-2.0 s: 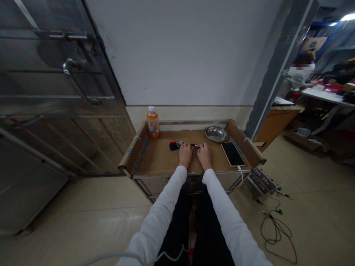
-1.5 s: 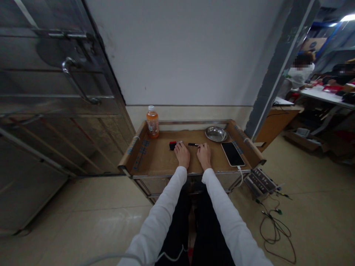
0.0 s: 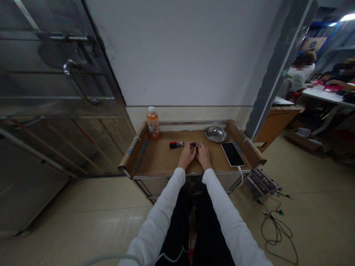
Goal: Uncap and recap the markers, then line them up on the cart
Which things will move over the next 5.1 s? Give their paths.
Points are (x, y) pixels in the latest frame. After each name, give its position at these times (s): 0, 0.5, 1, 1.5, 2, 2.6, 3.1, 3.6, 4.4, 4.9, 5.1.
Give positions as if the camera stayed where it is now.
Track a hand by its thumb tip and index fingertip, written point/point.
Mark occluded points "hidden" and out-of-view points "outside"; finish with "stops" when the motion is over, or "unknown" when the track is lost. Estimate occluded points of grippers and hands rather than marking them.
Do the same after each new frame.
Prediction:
left hand: (195, 148)/(194, 143) (191, 145)/(190, 140) (186, 143)/(184, 139) (185, 143)/(183, 140) (185, 143)/(182, 140) (188, 145)/(187, 142) (193, 148)/(192, 145) (193, 147)/(195, 145) (191, 149)/(194, 148) stops

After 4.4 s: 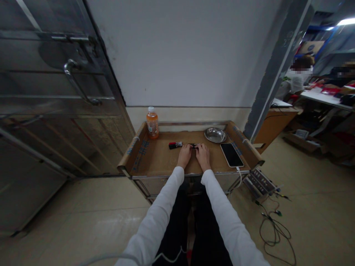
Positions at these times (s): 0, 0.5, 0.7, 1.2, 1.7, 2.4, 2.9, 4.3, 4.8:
black-capped marker: (176, 147) (176, 147) (176, 147) (176, 147) (176, 147) (176, 147) (192, 145) stops
left hand: (191, 149)/(193, 148) (190, 148)/(191, 149) (191, 149)/(192, 151) (191, 149)/(192, 150) (190, 150)/(191, 149) (183, 149)/(180, 146) (189, 147)/(189, 146) (185, 143)/(184, 139) (184, 143)/(183, 139)

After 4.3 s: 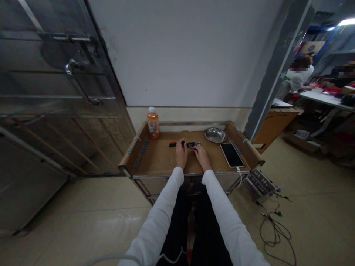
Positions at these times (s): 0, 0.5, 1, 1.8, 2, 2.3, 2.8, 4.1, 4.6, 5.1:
black-capped marker: (174, 146) (174, 146) (174, 146) (174, 146) (174, 146) (174, 146) (174, 146) (176, 146) (194, 146) (194, 146)
left hand: (185, 143)/(185, 139) (184, 143)/(183, 139) (191, 147)/(192, 145) (191, 148)/(193, 146) (195, 148)/(195, 147) (192, 148)/(194, 147) (190, 150)/(192, 148) (181, 149)/(179, 145) (192, 147)/(192, 146) (194, 146)/(192, 141)
right hand: (195, 150)/(191, 148) (195, 148)/(191, 147) (200, 145)/(198, 144) (198, 147)/(195, 146) (197, 149)/(194, 146) (195, 149)/(192, 147) (196, 150)/(193, 148) (200, 150)/(197, 150) (198, 149)/(196, 142) (195, 149)/(192, 146)

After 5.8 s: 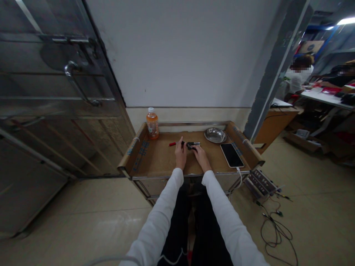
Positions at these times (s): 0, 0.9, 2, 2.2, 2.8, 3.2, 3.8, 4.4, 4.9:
red-capped marker: (175, 143) (175, 143) (175, 143) (175, 143) (175, 143) (175, 143) (177, 146) (191, 148) (191, 148)
left hand: (186, 144)/(183, 137) (182, 143)/(181, 139) (191, 151)/(192, 150) (190, 149)/(192, 149) (191, 151)/(192, 150) (186, 149)/(185, 146) (178, 148)/(179, 147) (191, 148)/(189, 141) (186, 145)/(185, 141)
right hand: (193, 150)/(190, 146) (193, 148)/(190, 147) (197, 146)/(196, 146) (196, 147)/(195, 147) (196, 150)/(194, 149) (200, 150)/(196, 149) (200, 151)/(198, 149) (194, 152)/(192, 148) (193, 152)/(190, 150)

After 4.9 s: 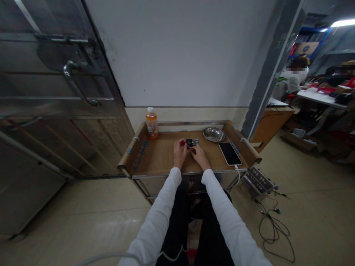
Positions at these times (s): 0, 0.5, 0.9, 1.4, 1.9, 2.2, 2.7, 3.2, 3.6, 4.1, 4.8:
left hand: (185, 144)/(184, 140) (180, 143)/(177, 140) (184, 145)/(183, 142) (190, 151)/(191, 150) (189, 150)/(192, 149) (190, 150)/(191, 150) (183, 149)/(184, 146) (182, 148)/(183, 145) (181, 148)/(182, 145) (183, 148)/(184, 146) (190, 147)/(191, 147)
right hand: (192, 151)/(189, 149) (191, 150)/(190, 150) (196, 146)/(194, 145) (195, 148)/(192, 146) (195, 149)/(192, 148) (197, 149)/(194, 148) (203, 149)/(202, 145) (201, 150)/(203, 144) (201, 150)/(202, 144) (201, 149)/(201, 145) (197, 147)/(196, 147)

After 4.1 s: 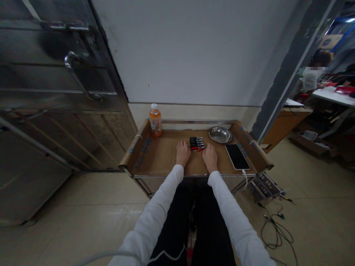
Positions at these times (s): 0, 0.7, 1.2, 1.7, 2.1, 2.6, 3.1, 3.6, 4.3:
red-capped marker: (197, 149) (198, 147) (198, 147) (198, 146) (197, 150) (199, 146) (191, 141) (180, 144) (180, 144)
left hand: (187, 147)/(188, 145) (194, 147)/(196, 147) (195, 148)/(197, 147) (196, 149)/(198, 144) (197, 152)/(197, 149) (196, 148)/(196, 147) (190, 144)/(190, 142) (185, 146)/(187, 142) (193, 149)/(194, 148)
right hand: (207, 150)/(206, 145) (202, 148)/(201, 147) (201, 148)/(199, 147) (201, 148)/(198, 147) (204, 147)/(203, 146) (206, 147)/(204, 145) (202, 150)/(199, 140) (204, 150)/(202, 146) (202, 149)/(201, 149)

